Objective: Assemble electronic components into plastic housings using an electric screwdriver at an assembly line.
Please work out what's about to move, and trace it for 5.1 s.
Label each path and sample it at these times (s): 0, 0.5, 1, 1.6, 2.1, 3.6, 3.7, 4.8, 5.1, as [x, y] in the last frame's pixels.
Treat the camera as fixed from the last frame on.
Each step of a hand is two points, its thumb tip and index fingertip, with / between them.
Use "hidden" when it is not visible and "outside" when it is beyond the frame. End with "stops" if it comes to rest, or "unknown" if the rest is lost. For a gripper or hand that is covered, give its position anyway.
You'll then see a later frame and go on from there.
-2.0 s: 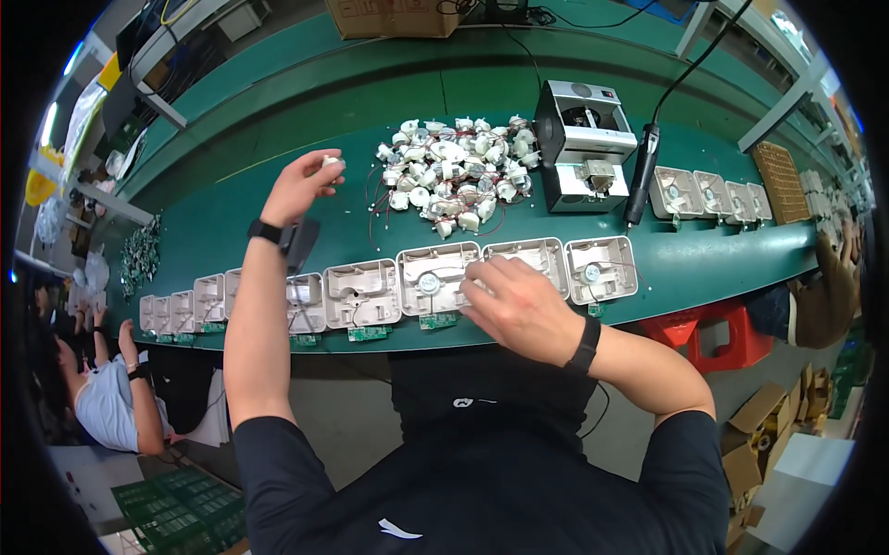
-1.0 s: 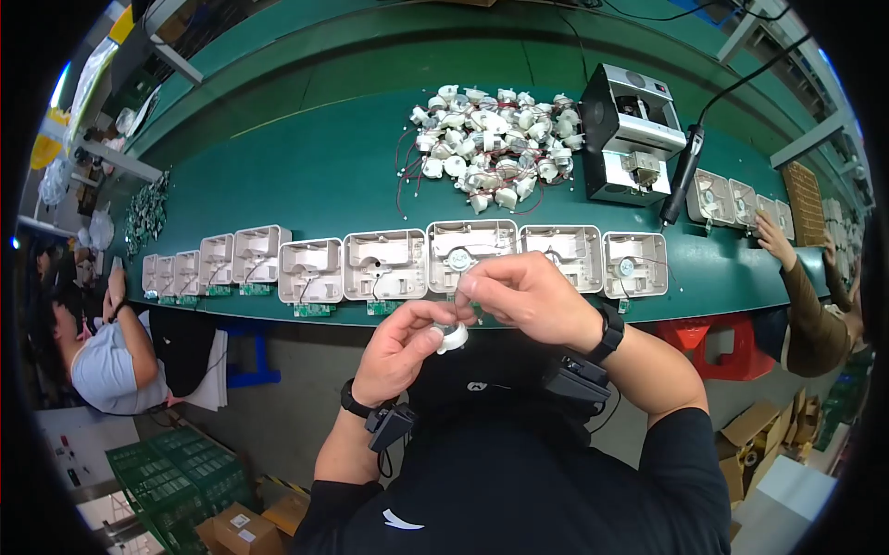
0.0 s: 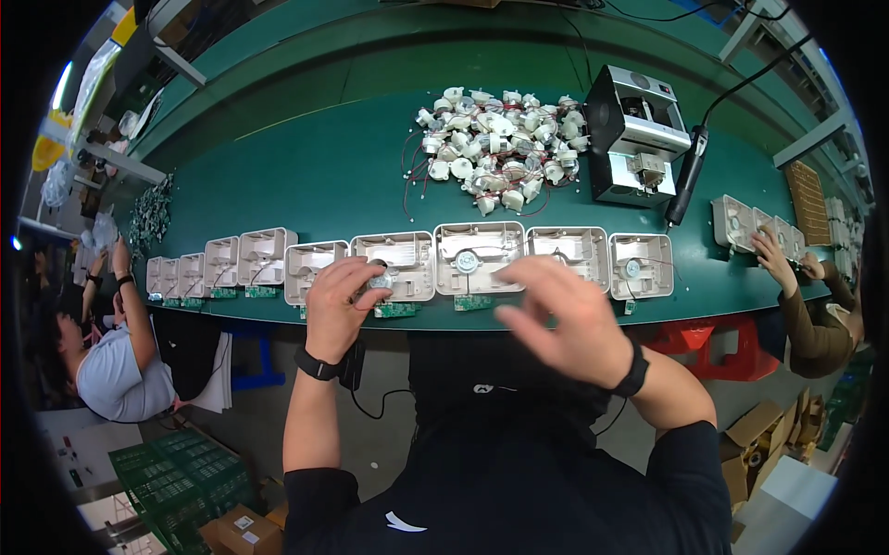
small round white and silver motor with wires: [379, 280] [370, 271] [380, 268] [379, 269] [377, 269] [413, 250] [413, 251] [420, 270] [420, 270]
black corded electric screwdriver: [688, 175] [688, 175] [747, 169] [751, 189] [734, 251] [755, 235] [754, 228] [854, 327] [771, 262]
left hand: [384, 291]/[376, 269] [367, 286]/[364, 259] [374, 285]/[375, 256] [372, 285]/[372, 256] [366, 284]/[368, 255] [392, 275]/[398, 245] [386, 272]/[393, 243] [361, 310]/[351, 227] [359, 319]/[346, 240]
right hand: [510, 312]/[507, 276] [693, 171]/[704, 163] [745, 137]/[740, 141] [739, 154]/[732, 155] [716, 236]/[720, 223] [729, 216]/[731, 215] [715, 208]/[718, 208] unknown

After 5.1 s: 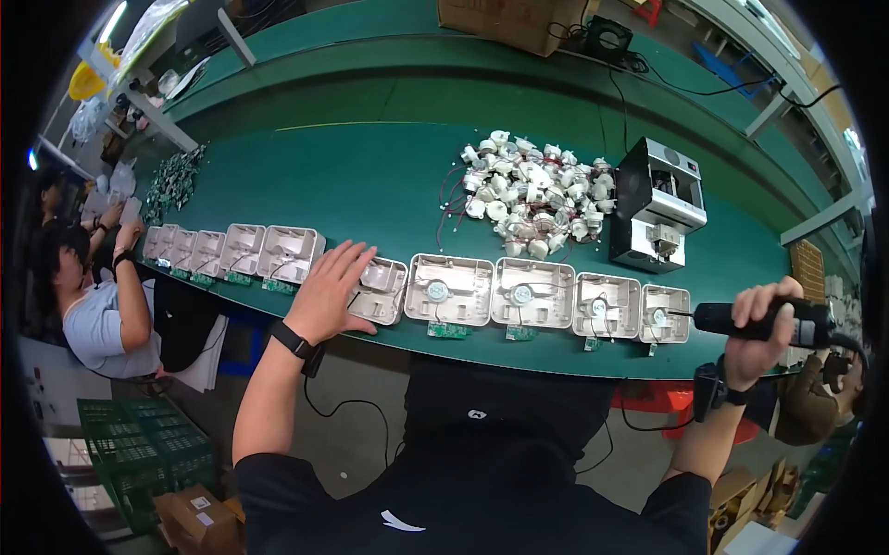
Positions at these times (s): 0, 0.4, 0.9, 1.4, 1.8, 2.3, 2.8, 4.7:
black corded electric screwdriver: [761, 321] [773, 287] [744, 224] [729, 311] [722, 312] [718, 303] [729, 207] [747, 443]
left hand: [368, 326]/[372, 248] [347, 317]/[357, 243] [420, 313]/[401, 267] [417, 291]/[396, 257] [416, 292]/[393, 259] [415, 293]/[391, 264] [424, 297]/[388, 263] [512, 261]/[493, 231]
right hand: [793, 313]/[784, 290] [786, 266]/[781, 251] [738, 196]/[736, 200] [726, 290]/[730, 280] [715, 290]/[720, 283] [715, 282]/[718, 278] [718, 197]/[716, 203] [756, 449]/[765, 425]

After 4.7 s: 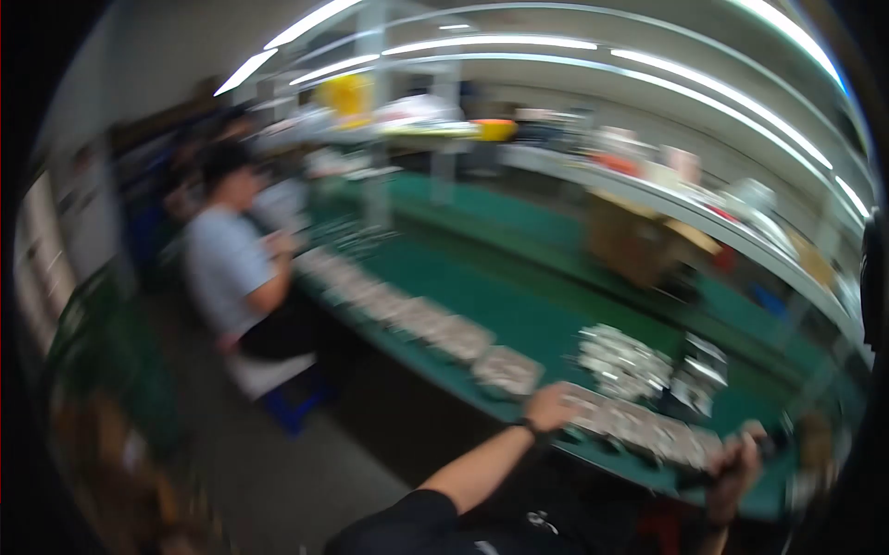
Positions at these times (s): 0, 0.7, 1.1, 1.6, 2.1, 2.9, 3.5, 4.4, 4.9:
black corded electric screwdriver: [743, 455] [741, 393] [736, 395] [723, 413] [731, 422] [732, 386] [736, 399] [708, 388] [729, 377]
left hand: [580, 408]/[570, 391] [539, 401]/[530, 375] [543, 408]/[536, 382] [641, 421]/[649, 406] [652, 434]/[650, 431] [642, 430]/[644, 421] [639, 412]/[647, 403] [647, 424]/[655, 420] [643, 430]/[652, 419]
right hand: [750, 451]/[753, 442] [741, 383]/[736, 380] [733, 385]/[735, 379] [725, 399]/[729, 393] [714, 419]/[708, 427] [736, 365]/[737, 369] [737, 385]/[729, 402] [699, 376]/[703, 376] [724, 362]/[724, 361]

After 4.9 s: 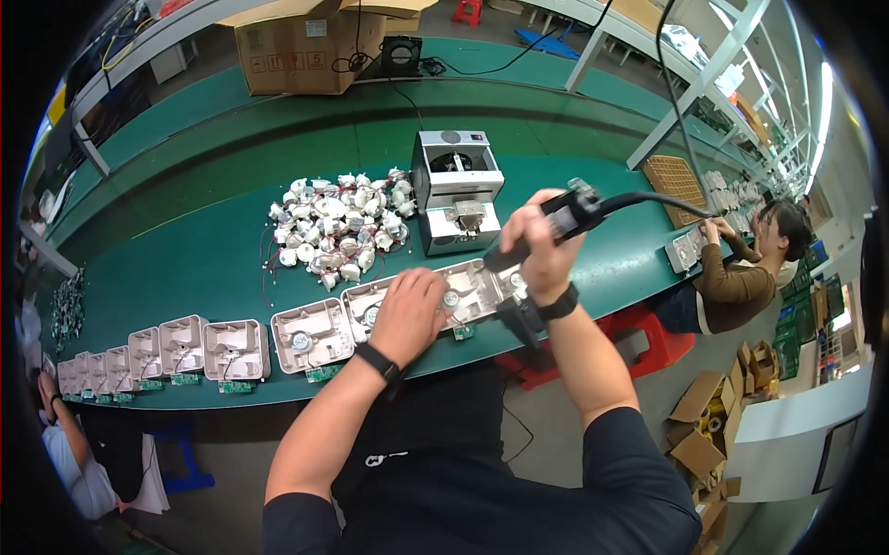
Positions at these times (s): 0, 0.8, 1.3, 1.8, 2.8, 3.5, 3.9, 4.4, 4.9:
black corded electric screwdriver: [543, 230] [506, 249] [478, 260] [463, 249] [823, 211] [827, 215] [821, 202] [820, 242] [764, 201]
left hand: [445, 314]/[448, 295] [438, 329]/[443, 320] [440, 331]/[445, 322] [436, 323]/[443, 314] [373, 428]/[364, 401] [348, 428]/[341, 406] [348, 428]/[341, 406] [383, 412]/[380, 390] [364, 352]/[366, 331]
right hand: [523, 208]/[525, 202] [482, 237]/[487, 224] [448, 256]/[456, 240] [429, 250]/[440, 236] [808, 197]/[816, 202] [810, 206]/[825, 216] [802, 195]/[804, 210] [816, 202]/[814, 216] [767, 161]/[754, 164]

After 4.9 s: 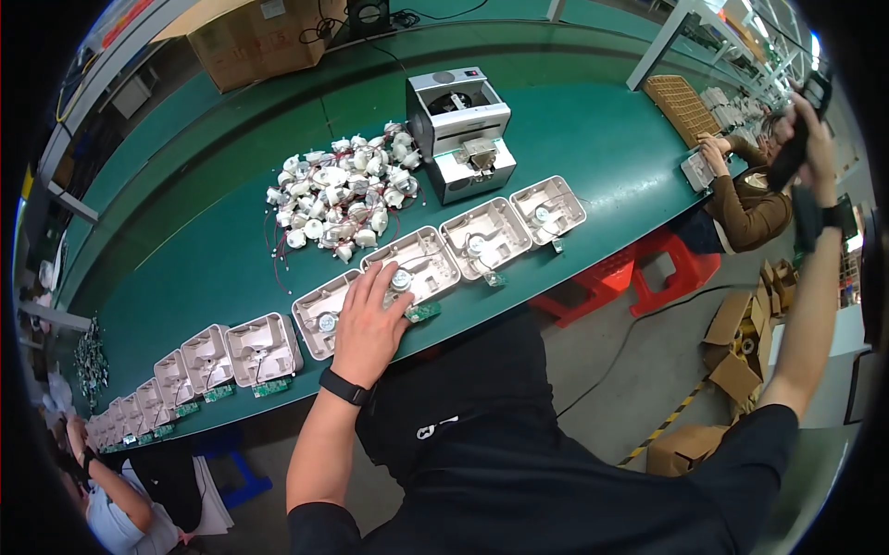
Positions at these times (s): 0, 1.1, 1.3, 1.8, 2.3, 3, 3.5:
black corded electric screwdriver: [797, 133] [608, 256] [600, 255] [454, 289] [470, 269] [583, 224] [500, 246]
left hand: [407, 319]/[406, 297] [406, 311]/[405, 293] [400, 296]/[404, 271] [408, 294]/[415, 268] [411, 285]/[414, 265] [412, 311]/[395, 282] [446, 333]/[430, 314]
right hand: [797, 93]/[784, 94] [569, 259]/[585, 212] [562, 257]/[573, 213] [450, 334]/[427, 287] [461, 312]/[444, 283] [547, 235]/[538, 204] [470, 275]/[459, 243]

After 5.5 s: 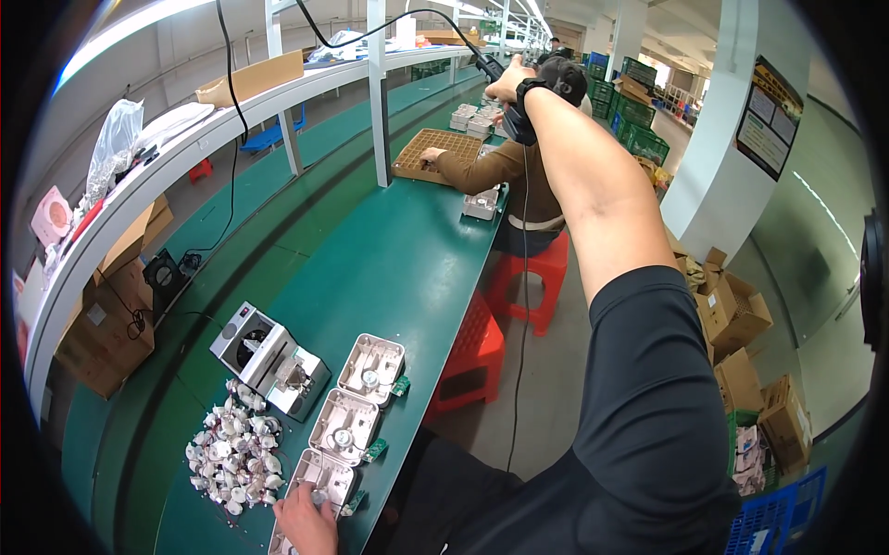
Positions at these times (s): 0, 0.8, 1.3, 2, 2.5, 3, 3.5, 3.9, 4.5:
black corded electric screwdriver: [500, 79] [455, 181] [289, 316] [270, 444] [261, 485] [264, 482] [266, 323] [283, 405] [281, 456]
left hand: [330, 507]/[313, 491] [329, 529]/[305, 511] [345, 522]/[324, 499] [348, 517]/[294, 493] [346, 510]/[295, 494] [345, 514]/[295, 494] [345, 519]/[292, 490] stops
right hand: [488, 91]/[526, 57] [421, 144]/[416, 153] [259, 309]/[259, 300] [250, 444]/[239, 430] [254, 505]/[238, 489] [255, 496]/[248, 486] [239, 314]/[244, 320] [263, 408]/[256, 392] [271, 473]/[257, 455]

